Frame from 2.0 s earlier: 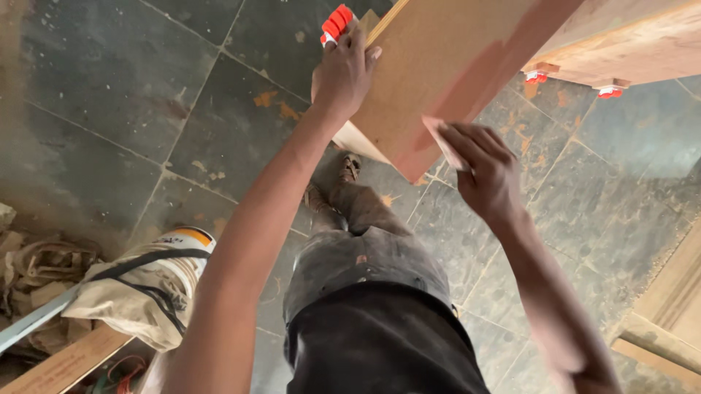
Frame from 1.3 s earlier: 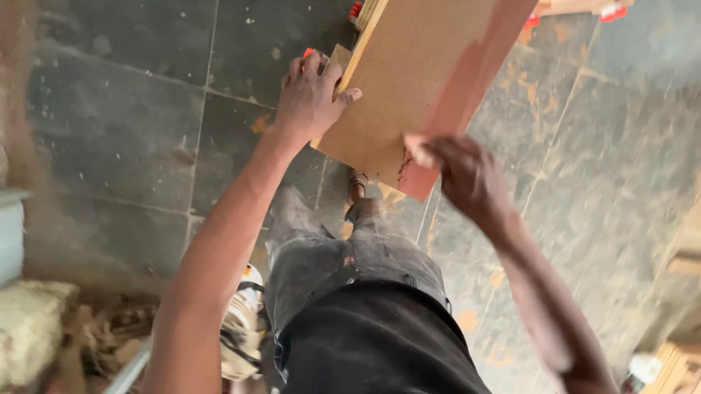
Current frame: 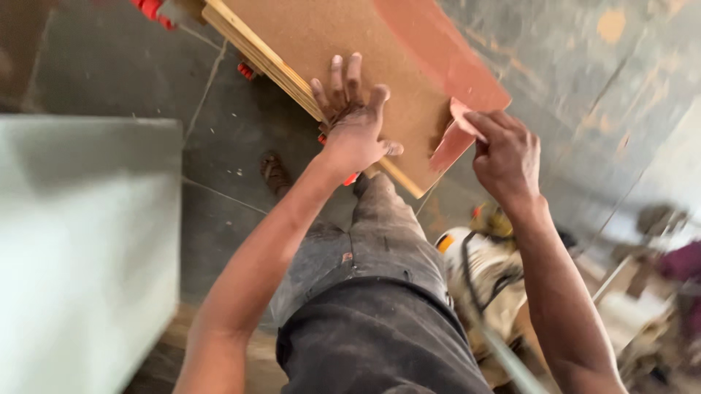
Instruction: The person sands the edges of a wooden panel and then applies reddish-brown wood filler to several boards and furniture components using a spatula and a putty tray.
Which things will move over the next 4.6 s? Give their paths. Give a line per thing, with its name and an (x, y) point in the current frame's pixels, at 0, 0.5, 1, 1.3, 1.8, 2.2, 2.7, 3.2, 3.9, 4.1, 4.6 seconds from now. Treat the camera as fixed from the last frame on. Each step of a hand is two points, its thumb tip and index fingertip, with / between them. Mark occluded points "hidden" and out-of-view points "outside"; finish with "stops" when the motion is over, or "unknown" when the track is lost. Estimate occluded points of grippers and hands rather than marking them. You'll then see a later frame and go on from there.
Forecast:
flat putty scraper blade: (466, 119) (457, 143) (461, 139) (416, 176) (394, 196) (385, 173) (411, 204) (319, 181) (353, 227) (427, 204) (313, 131)
left hand: (398, 148)/(383, 93) (391, 150)/(391, 102) (380, 152)/(380, 110) (378, 153)/(379, 95) (315, 128)/(340, 92) (310, 130)/(338, 99) (300, 126)/(330, 107) (284, 91)/(314, 83) (280, 88)/(311, 74) (280, 87)/(311, 75) (280, 77)/(311, 64)
right hand: (484, 142)/(465, 116) (466, 172)/(460, 146) (478, 163)/(471, 139) (437, 200)/(427, 176) (390, 216)/(399, 192) (389, 195)/(391, 175) (404, 223)/(419, 205) (315, 205)/(324, 184) (348, 231)/(357, 226) (421, 213)/(432, 199) (306, 167)/(323, 133)

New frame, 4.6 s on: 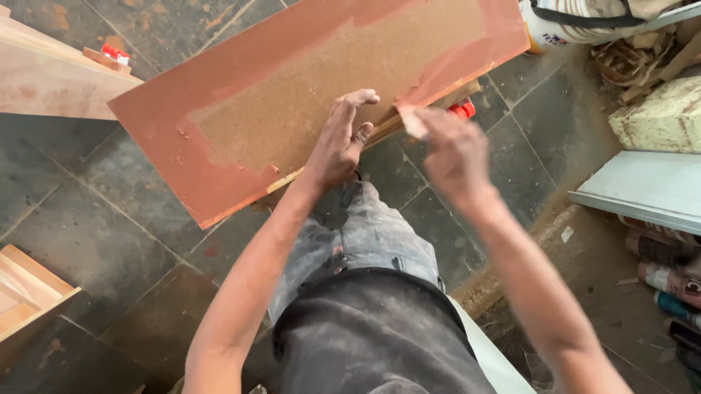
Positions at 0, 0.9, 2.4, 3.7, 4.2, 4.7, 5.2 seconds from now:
flat putty scraper blade: (413, 119) (486, 49) (287, 189) (232, 223) (333, 119) (204, 93) (231, 145)
left hand: (368, 128)/(372, 97) (120, 115)/(128, 91) (114, 112)/(137, 79) (133, 108)/(154, 77) (128, 114)/(164, 80) (120, 108)/(164, 71) (72, 123)/(119, 102)
right hand: (440, 137)/(420, 111) (493, 48)/(486, 53) (311, 208)/(292, 189) (266, 236)/(241, 214) (340, 121)/(331, 113) (230, 100)/(200, 87) (230, 148)/(228, 147)

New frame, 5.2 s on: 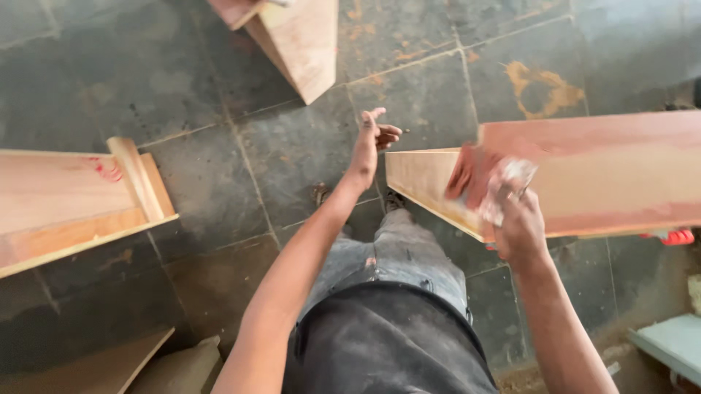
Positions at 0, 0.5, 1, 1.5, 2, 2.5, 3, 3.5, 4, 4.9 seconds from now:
flat putty scraper blade: (490, 184) outside outside outside outside outside outside outside outside outside
square tray with reddish-brown filler: (239, 9) (239, 9) outside outside outside outside outside outside outside outside
left hand: (366, 109)/(386, 104) (309, 52)/(321, 56) (316, 28)/(333, 34) (323, 36)/(338, 36) (285, 27)/(303, 25) (266, 8)/(288, 7) outside/(286, 6) (256, 14)/(277, 20) (257, 26)/(274, 27) (253, 20)/(271, 23)
right hand: (489, 186)/(483, 184) outside outside outside outside outside outside outside outside outside

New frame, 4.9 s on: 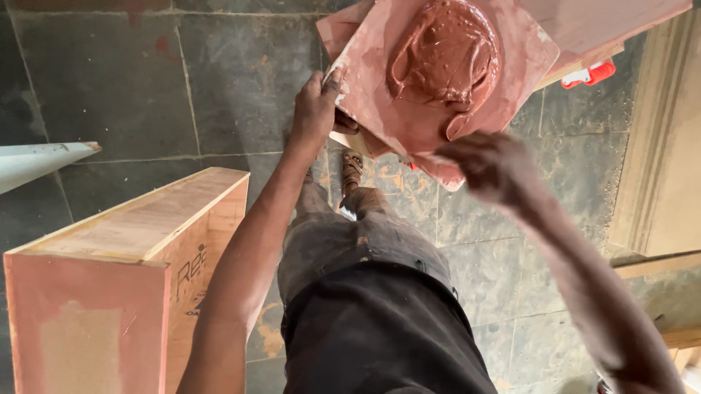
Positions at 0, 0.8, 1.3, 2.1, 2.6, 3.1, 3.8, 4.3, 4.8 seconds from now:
flat putty scraper blade: (440, 166) (452, 182) (523, 118) (443, 125) (459, 125) (474, 136) (491, 141) (401, 89) (119, 243)
square tray with reddish-brown filler: (444, 66) (442, 64) (440, 62) (436, 63) (433, 65) (429, 66) (431, 68) (444, 80) (444, 80)
left hand: (337, 69)/(338, 87) (335, 69)/(338, 88) (328, 70)/(332, 91) (338, 96)/(349, 105) (334, 96)/(344, 105) (329, 95)/(335, 109) (331, 96)/(333, 105) (301, 175)/(308, 182) (163, 355)/(154, 358)
right hand: (458, 142)/(435, 146) (469, 190)/(451, 185) (528, 127)/(529, 109) (466, 134)/(445, 123) (480, 131)/(456, 129) (486, 140)/(459, 139) (503, 155)/(491, 147) (415, 108)/(410, 94) (139, 245)/(120, 243)

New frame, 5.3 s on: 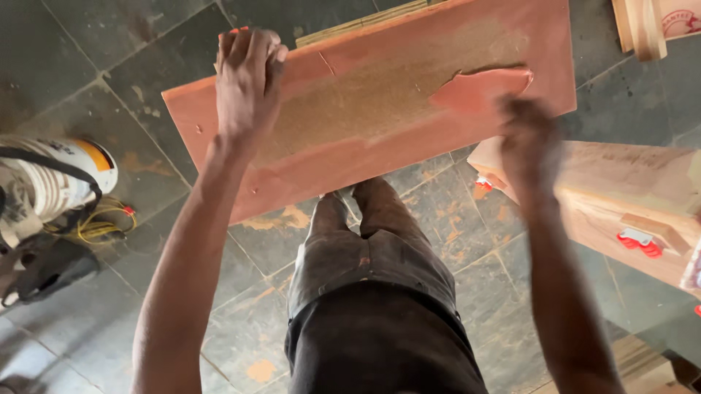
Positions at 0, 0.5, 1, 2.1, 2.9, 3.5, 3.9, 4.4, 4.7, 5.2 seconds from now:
flat putty scraper blade: (510, 107) (418, 129) (432, 94) (312, 117) (350, 145) (323, 175) (485, 43) (236, 157) (331, 114) (501, 115)
left hand: (280, 49)/(274, 47) (316, 52)/(304, 58) (326, 60)/(324, 55) (327, 49)/(340, 50) (325, 47)/(337, 49) (325, 44)/(338, 47) (324, 44)/(339, 46) (328, 43)/(344, 43) (333, 43)/(350, 45) (327, 46)/(343, 50)
right hand: (513, 123)/(497, 103) (434, 163)/(431, 133) (455, 128)/(449, 106) (331, 143)/(320, 112) (372, 165)/(364, 145) (340, 195)/(330, 173) (485, 54)/(487, 38) (266, 174)/(247, 150) (323, 151)/(320, 120) (498, 135)/(492, 118)

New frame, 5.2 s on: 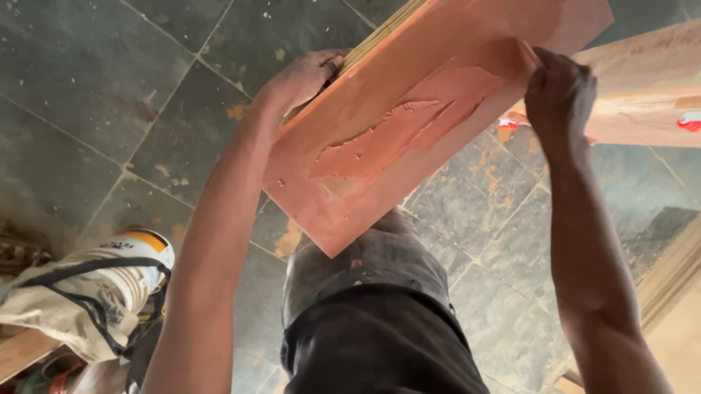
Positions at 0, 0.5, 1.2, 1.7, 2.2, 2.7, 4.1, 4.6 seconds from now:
flat putty scraper blade: (530, 55) (334, 232) (347, 183) (383, 131) (342, 189) (372, 140) (257, 172) (275, 89)
left hand: (340, 59)/(353, 56) (350, 54)/(360, 55) (349, 69)/(353, 60) (350, 98)/(356, 85) (341, 95)/(350, 80) (327, 102)/(331, 109) (362, 18)/(361, 24) (490, 15)/(495, 25)
right hand: (534, 75)/(522, 61) (353, 244)/(339, 220) (363, 204)/(353, 195) (397, 157)/(394, 147) (317, 213)/(340, 183) (355, 164)/(371, 138) (235, 153)/(263, 170) (238, 81)/(277, 104)

